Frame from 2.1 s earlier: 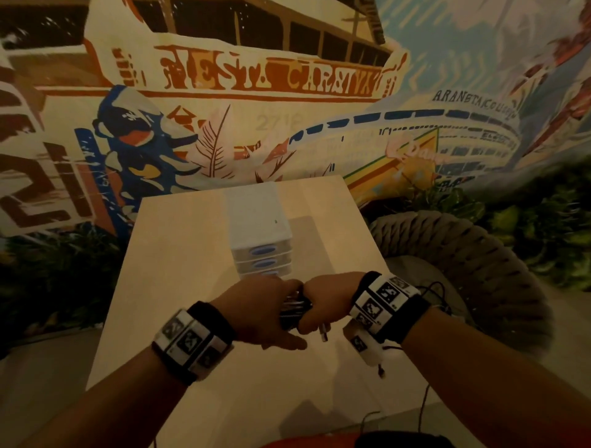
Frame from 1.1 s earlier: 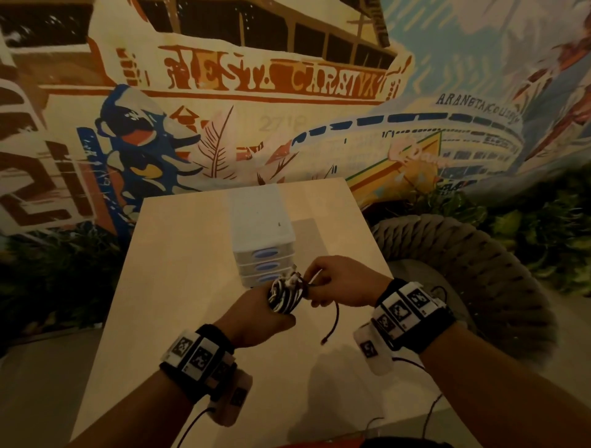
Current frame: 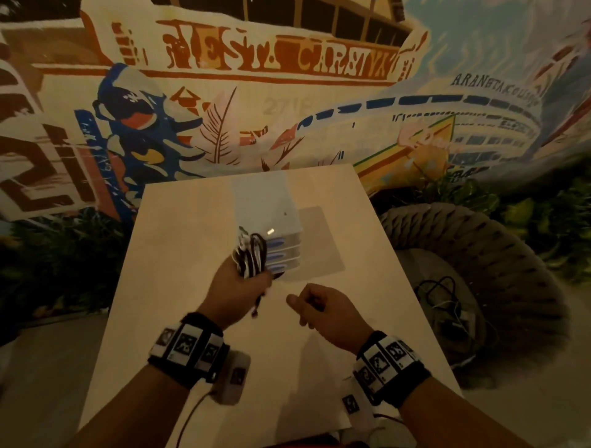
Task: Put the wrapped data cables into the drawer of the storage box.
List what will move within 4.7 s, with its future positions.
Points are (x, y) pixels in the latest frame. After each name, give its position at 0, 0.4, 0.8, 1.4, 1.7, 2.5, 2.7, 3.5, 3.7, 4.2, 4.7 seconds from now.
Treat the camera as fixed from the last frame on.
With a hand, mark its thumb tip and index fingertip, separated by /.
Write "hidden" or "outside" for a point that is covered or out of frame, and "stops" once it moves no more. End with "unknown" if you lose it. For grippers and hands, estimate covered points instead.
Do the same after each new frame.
bundle of black and white data cables: (250, 257) (250, 209) (257, 225) (257, 225) (258, 224) (281, 292) (289, 294) (281, 280) (276, 283) (273, 275) (270, 285)
clear plastic drawer with blue handle: (284, 265) (284, 265) (272, 261) (272, 261) (271, 275) (272, 286) stops
left hand: (271, 275)/(265, 277) (252, 220)/(244, 208) (260, 232)/(251, 219) (261, 233)/(249, 218) (261, 232)/(249, 218) (282, 295)/(278, 280) (291, 304)/(288, 289) (272, 297)/(273, 263) (268, 293)/(267, 264) (275, 296)/(280, 271) (248, 246)/(257, 244)
right hand: (289, 299)/(304, 313) (301, 288)/(289, 295) (282, 275)/(274, 272) (279, 265)/(276, 262) (285, 287)/(278, 282) (308, 283)/(306, 280) (284, 283)/(284, 280) (282, 274)/(285, 285) (281, 280)/(287, 278) (280, 285)/(288, 262) (279, 301)/(280, 272)

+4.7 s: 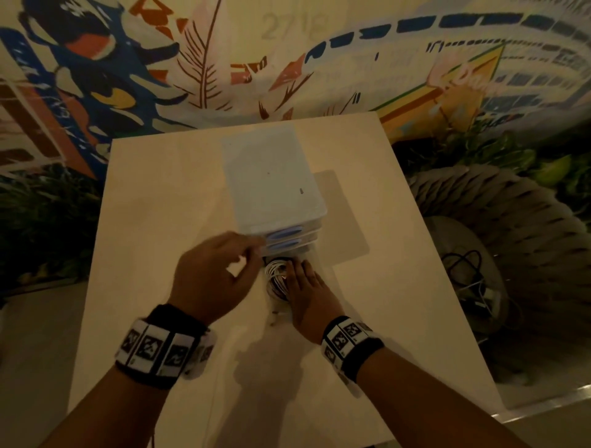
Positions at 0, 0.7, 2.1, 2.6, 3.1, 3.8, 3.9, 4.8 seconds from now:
bundle of black and white data cables: (280, 278) (288, 268) (280, 258) (288, 256) (295, 255) (286, 260) (285, 257) (290, 257)
clear plastic drawer with blue handle: (282, 301) (282, 301) (283, 265) (285, 256) (299, 270) (293, 268) stops
left hand: (255, 251)/(267, 244) (252, 215)/(224, 187) (250, 216)/(225, 187) (253, 215)/(226, 188) (292, 276)/(289, 260) (303, 290)/(304, 270) (300, 283)/(304, 272) (270, 279)/(274, 283)
right hand: (292, 298)/(292, 261) (269, 298)/(269, 267) (298, 272)/(290, 262) (285, 259)/(283, 251) (302, 272)/(292, 271) (305, 274)/(305, 268) (301, 273)/(296, 271) (287, 285)/(282, 261)

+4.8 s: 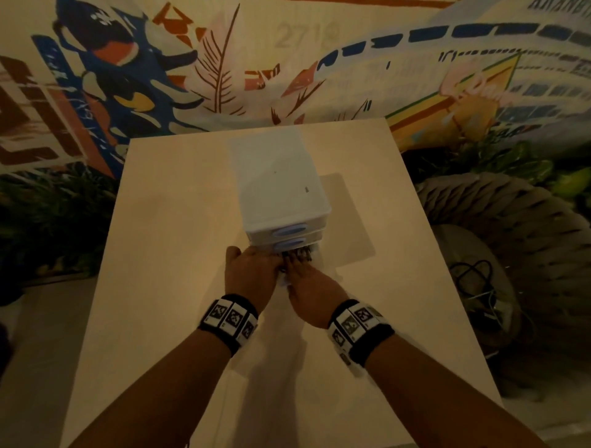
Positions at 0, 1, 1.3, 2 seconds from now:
left hand: (272, 276)/(276, 280) (279, 274)/(277, 266) (273, 275)/(276, 258) (246, 208)/(236, 186)
right hand: (289, 283)/(284, 259) (300, 278)/(295, 279) (296, 275)/(293, 275) (297, 262)/(291, 255)

